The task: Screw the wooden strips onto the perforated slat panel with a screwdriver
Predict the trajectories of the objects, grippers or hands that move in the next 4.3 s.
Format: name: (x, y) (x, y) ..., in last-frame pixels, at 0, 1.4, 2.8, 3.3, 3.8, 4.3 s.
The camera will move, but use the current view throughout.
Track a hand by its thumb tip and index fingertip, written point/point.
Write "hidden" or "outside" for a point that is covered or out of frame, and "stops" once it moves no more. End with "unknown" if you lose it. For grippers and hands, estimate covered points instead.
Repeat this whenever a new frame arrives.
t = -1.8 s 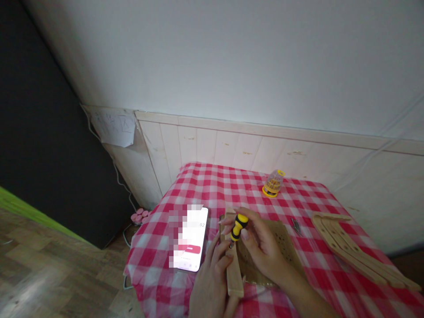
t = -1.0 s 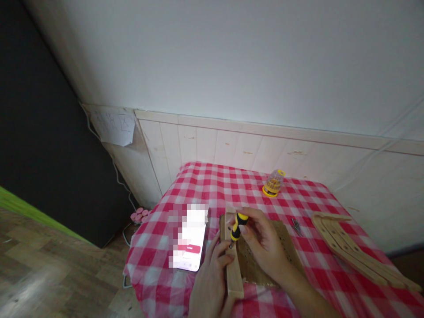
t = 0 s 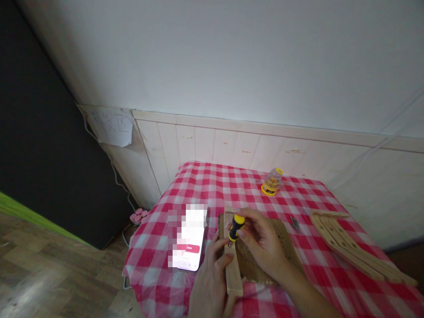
yellow and black screwdriver: (235, 228) (237, 225) (242, 227) (244, 227) (237, 231) (243, 225)
right hand: (235, 227)/(231, 214) (239, 222)/(232, 211) (232, 227)/(232, 208) (238, 230)/(229, 228) (241, 234)/(228, 228) (240, 232)/(230, 224)

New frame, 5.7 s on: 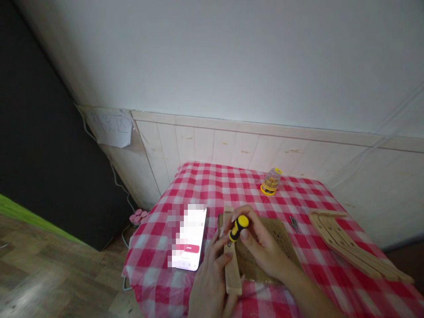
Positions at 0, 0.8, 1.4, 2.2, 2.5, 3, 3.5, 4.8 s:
right hand: (241, 228)/(233, 225) (243, 224)/(226, 229) (241, 219)/(229, 226) (248, 214)/(217, 217) (240, 223)/(226, 223) (239, 221)/(229, 219) (237, 225)/(232, 218) (243, 218)/(223, 222)

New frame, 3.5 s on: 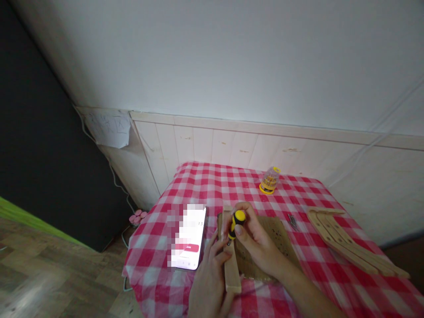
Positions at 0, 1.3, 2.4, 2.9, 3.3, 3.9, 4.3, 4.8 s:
right hand: (235, 224)/(231, 217) (241, 216)/(222, 221) (236, 226)/(222, 222) (245, 214)/(226, 216) (240, 222)/(238, 220) (241, 225)/(228, 221) (251, 216)/(230, 223) (242, 228)/(233, 227)

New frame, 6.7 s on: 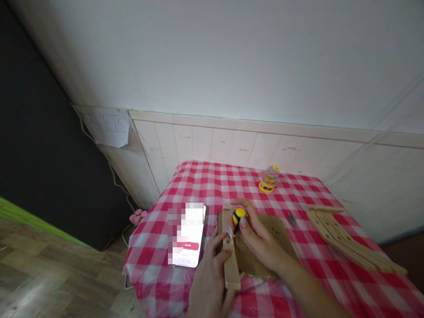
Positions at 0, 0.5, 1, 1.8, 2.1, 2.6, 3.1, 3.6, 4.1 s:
right hand: (239, 215)/(228, 211) (243, 211)/(228, 215) (239, 216)/(228, 213) (241, 221)/(232, 220) (240, 219)/(231, 221) (244, 215)/(226, 220) (246, 213)/(226, 214) (241, 220)/(238, 221) (239, 217)/(222, 221)

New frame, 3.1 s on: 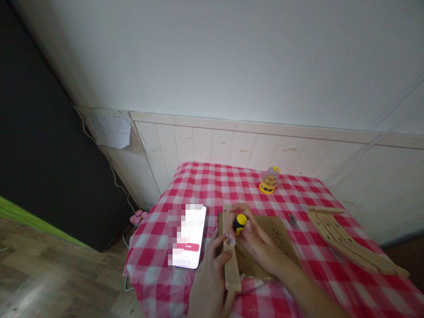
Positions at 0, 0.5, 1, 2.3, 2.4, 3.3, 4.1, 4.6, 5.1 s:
left hand: (229, 271)/(232, 251) (231, 269)/(234, 253) (228, 270)/(232, 249) (234, 273)/(231, 251) (233, 270)/(232, 252) (231, 270)/(231, 252) (232, 271)/(228, 248) (231, 270)/(228, 242) (229, 272)/(229, 247)
right hand: (246, 214)/(226, 216) (241, 221)/(238, 222) (239, 218)/(223, 223) (243, 212)/(231, 222) (244, 212)/(233, 223) (241, 216)/(236, 217) (239, 223)/(233, 222) (240, 223)/(225, 222) (248, 210)/(224, 219)

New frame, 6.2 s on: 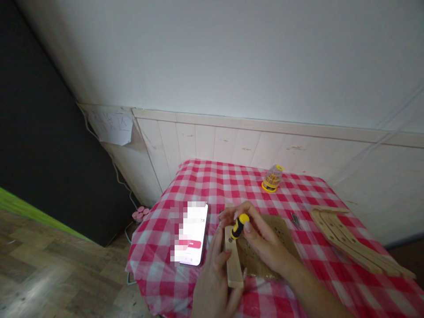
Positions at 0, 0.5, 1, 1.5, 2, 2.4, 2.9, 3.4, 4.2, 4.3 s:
left hand: (233, 269)/(232, 248) (232, 271)/(231, 244) (234, 270)/(231, 244) (233, 272)/(232, 249) (233, 269)/(232, 246) (234, 269)/(230, 246) (235, 270)/(231, 241) (232, 270)/(231, 246) (234, 268)/(228, 235) (235, 268)/(229, 234)
right hand: (245, 220)/(236, 222) (245, 213)/(226, 226) (245, 226)/(234, 228) (244, 217)/(227, 226) (244, 225)/(238, 219) (242, 218)/(225, 220) (242, 230)/(238, 227) (246, 224)/(225, 232) (241, 231)/(237, 225) (243, 228)/(239, 223)

